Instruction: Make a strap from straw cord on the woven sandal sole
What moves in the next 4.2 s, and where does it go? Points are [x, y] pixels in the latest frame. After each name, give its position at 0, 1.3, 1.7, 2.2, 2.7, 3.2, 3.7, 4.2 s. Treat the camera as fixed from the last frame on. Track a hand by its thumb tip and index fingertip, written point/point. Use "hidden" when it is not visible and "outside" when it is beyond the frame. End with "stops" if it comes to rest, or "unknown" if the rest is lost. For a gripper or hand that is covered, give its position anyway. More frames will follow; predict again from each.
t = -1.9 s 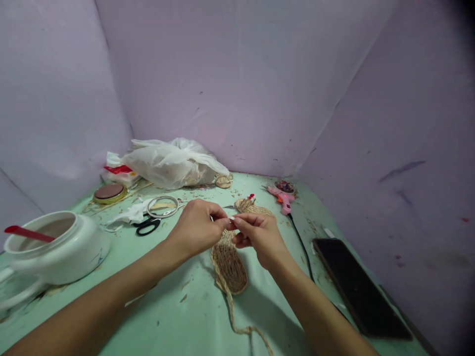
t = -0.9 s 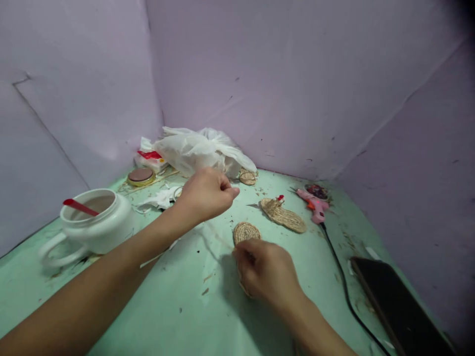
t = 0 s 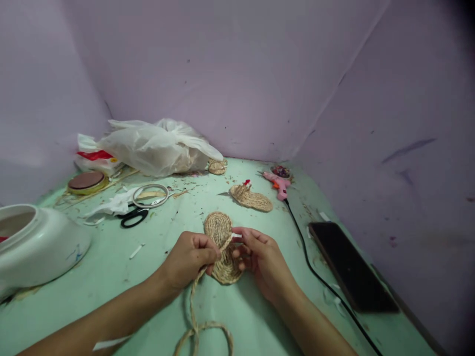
braided straw cord: [194, 302] [195, 311] [188, 317] [189, 314] [186, 313] [185, 319] stops
small white tape strip: [236, 235] [236, 245] [239, 252] [236, 247] [232, 246] [237, 244] [241, 241] [234, 242]
left hand: [223, 252]/[218, 261] [229, 256]/[225, 266] [231, 263]/[223, 273] [229, 248]/[220, 259] [233, 251]/[229, 247] [232, 251]/[228, 248] [235, 253]/[229, 252] [232, 243]/[227, 244]
right hand: [242, 228]/[234, 232] [239, 245]/[237, 242] [244, 246]/[238, 246] [250, 252]/[244, 251] [244, 258]/[242, 266] [230, 260]/[241, 244] [233, 248]/[236, 247] [239, 243]/[233, 240]

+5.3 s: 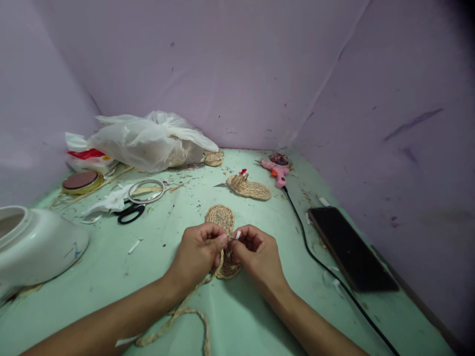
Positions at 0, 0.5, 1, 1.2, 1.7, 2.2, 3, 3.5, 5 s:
braided straw cord: [178, 311] [178, 309] [181, 306] [179, 306] [178, 304] [179, 309] [194, 329] [193, 324] [177, 307]
small white tape strip: [237, 234] [250, 224] hidden hidden hidden hidden hidden hidden hidden
left hand: [231, 235]/[226, 243] [229, 233]/[224, 243] [230, 232]/[224, 242] [230, 234]/[224, 243] [233, 244]/[229, 247] [225, 250]/[226, 257] [225, 267]/[225, 277] unknown
right hand: [231, 242]/[234, 241] [253, 224]/[250, 218] [241, 238]/[236, 231] [241, 241]/[234, 241] [238, 249]/[233, 251] [239, 250]/[231, 251] [236, 262]/[250, 271] [228, 262]/[246, 288] [242, 244]/[252, 268]

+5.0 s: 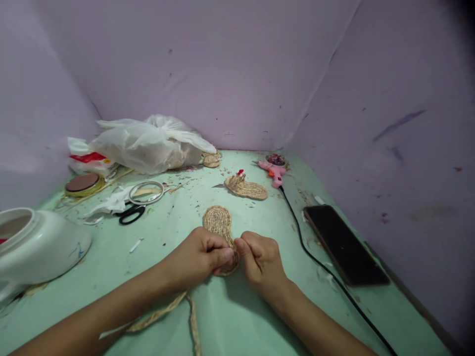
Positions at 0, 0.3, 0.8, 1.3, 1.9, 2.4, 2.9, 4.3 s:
braided straw cord: [177, 301] [176, 295] [179, 283] [179, 280] [174, 282] [181, 282] [195, 280] [194, 283]
black-handled scissors: [131, 213] [131, 213] [131, 213] [131, 213] [131, 213] [131, 213] hidden [139, 199]
left hand: [236, 254]/[218, 274] [229, 241]/[216, 258] [228, 239]/[224, 245] [224, 240]/[216, 249] [223, 241]/[217, 252] [225, 237]/[219, 252] unknown
right hand: [238, 241]/[248, 263] [248, 217]/[233, 228] [237, 224]/[240, 232] [235, 229]/[232, 224] [236, 229]/[234, 227] [226, 239]/[226, 234] [238, 227]/[240, 232] [231, 232]/[234, 237]

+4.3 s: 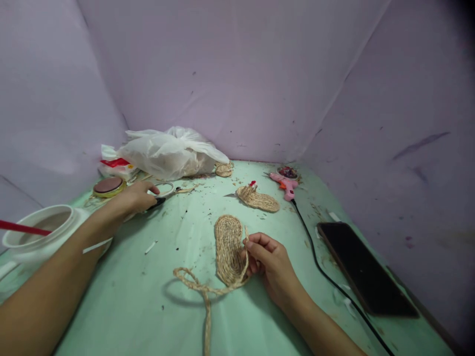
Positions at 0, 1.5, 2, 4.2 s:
braided straw cord: [207, 290] [208, 285] [212, 293] [209, 308]
black-handled scissors: [157, 203] [163, 185] [224, 238] [154, 205]
crumpled white tissue: hidden [164, 209] [140, 189] [140, 189]
left hand: [154, 202]/[158, 197] [173, 179]/[173, 176] [212, 246]/[232, 223] [222, 225]/[225, 223]
right hand: [244, 242]/[247, 247] [244, 241]/[243, 237] [254, 236]/[249, 229] [248, 251]/[233, 228]

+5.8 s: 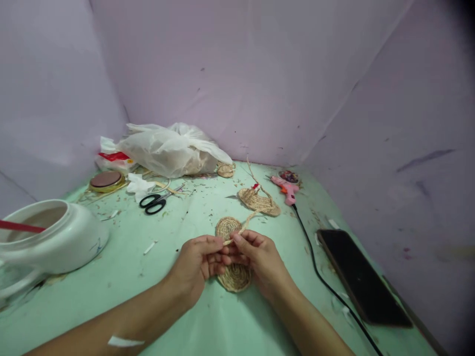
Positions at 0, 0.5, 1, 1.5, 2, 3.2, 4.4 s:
braided straw cord: [254, 214] [254, 221] [253, 222] [267, 223] [277, 221] [265, 228] [261, 225]
right hand: [231, 233]/[231, 239] [236, 243]/[240, 251] [240, 245]/[238, 249] [250, 237]/[256, 243] [258, 227]/[260, 235] [257, 236]/[251, 232] [259, 235]/[256, 242]

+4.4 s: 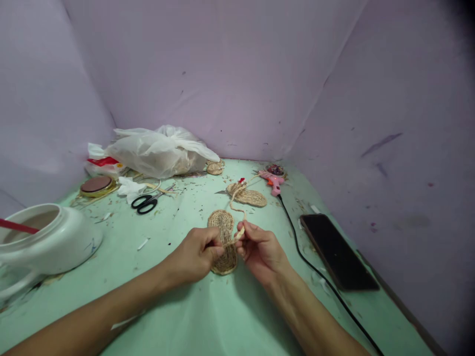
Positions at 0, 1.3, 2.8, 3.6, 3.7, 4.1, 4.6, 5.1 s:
braided straw cord: [243, 213] [249, 221] [259, 220] [261, 224] [263, 224] [264, 224] [260, 220] [256, 224]
left hand: [221, 248]/[213, 253] [215, 234]/[208, 242] [218, 241]/[213, 247] [214, 228]/[213, 236] [201, 214]/[198, 224] [215, 229]/[204, 238] [218, 239]/[216, 245] [223, 244]/[217, 251]
right hand: [240, 220]/[238, 227] [257, 210]/[251, 214] [226, 228]/[227, 229] [223, 232]/[227, 234] [225, 230]/[230, 233] [226, 229]/[230, 231] [226, 226]/[226, 233] [226, 229]/[225, 234]

